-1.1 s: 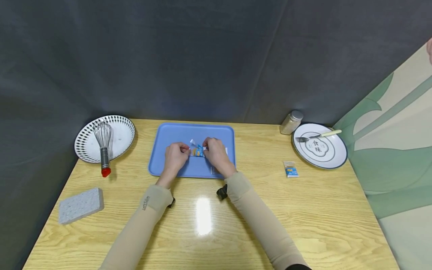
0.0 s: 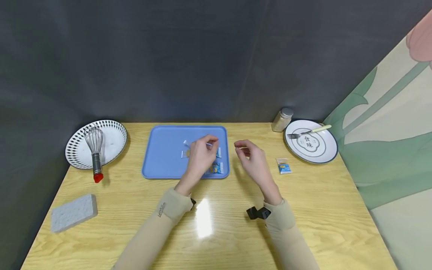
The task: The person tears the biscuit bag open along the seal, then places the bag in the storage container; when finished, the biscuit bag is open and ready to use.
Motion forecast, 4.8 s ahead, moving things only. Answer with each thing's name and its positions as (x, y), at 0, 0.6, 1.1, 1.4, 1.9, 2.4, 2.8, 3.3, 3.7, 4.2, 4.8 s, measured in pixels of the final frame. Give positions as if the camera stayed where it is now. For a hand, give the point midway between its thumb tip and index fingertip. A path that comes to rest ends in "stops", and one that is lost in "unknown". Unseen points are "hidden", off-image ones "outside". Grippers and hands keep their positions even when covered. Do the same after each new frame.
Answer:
small blue biscuit bag: (283, 167) (283, 167) (283, 167) (283, 167) (286, 168) (285, 167) (280, 167) (259, 167) (248, 169) (245, 173) (243, 172)
left hand: (223, 141) (253, 155) (271, 161) (282, 163) (293, 168) (293, 167) (281, 165) (262, 154) (258, 157) (258, 162) (258, 162)
right hand: (241, 147) (282, 157) (297, 164) (302, 165) (299, 165) (296, 165) (289, 163) (268, 165) (258, 167) stops

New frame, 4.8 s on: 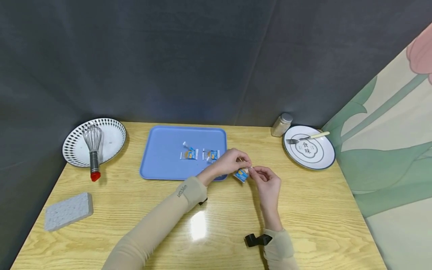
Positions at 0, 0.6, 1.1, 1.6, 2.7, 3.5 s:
small blue biscuit bag: (242, 175) (240, 174) (240, 173) (240, 167) (228, 161) (203, 166)
left hand: (257, 165) (256, 166) (255, 164) (252, 159) (237, 150) (203, 158)
right hand: (256, 169) (255, 169) (254, 168) (251, 166) (246, 160) (214, 164)

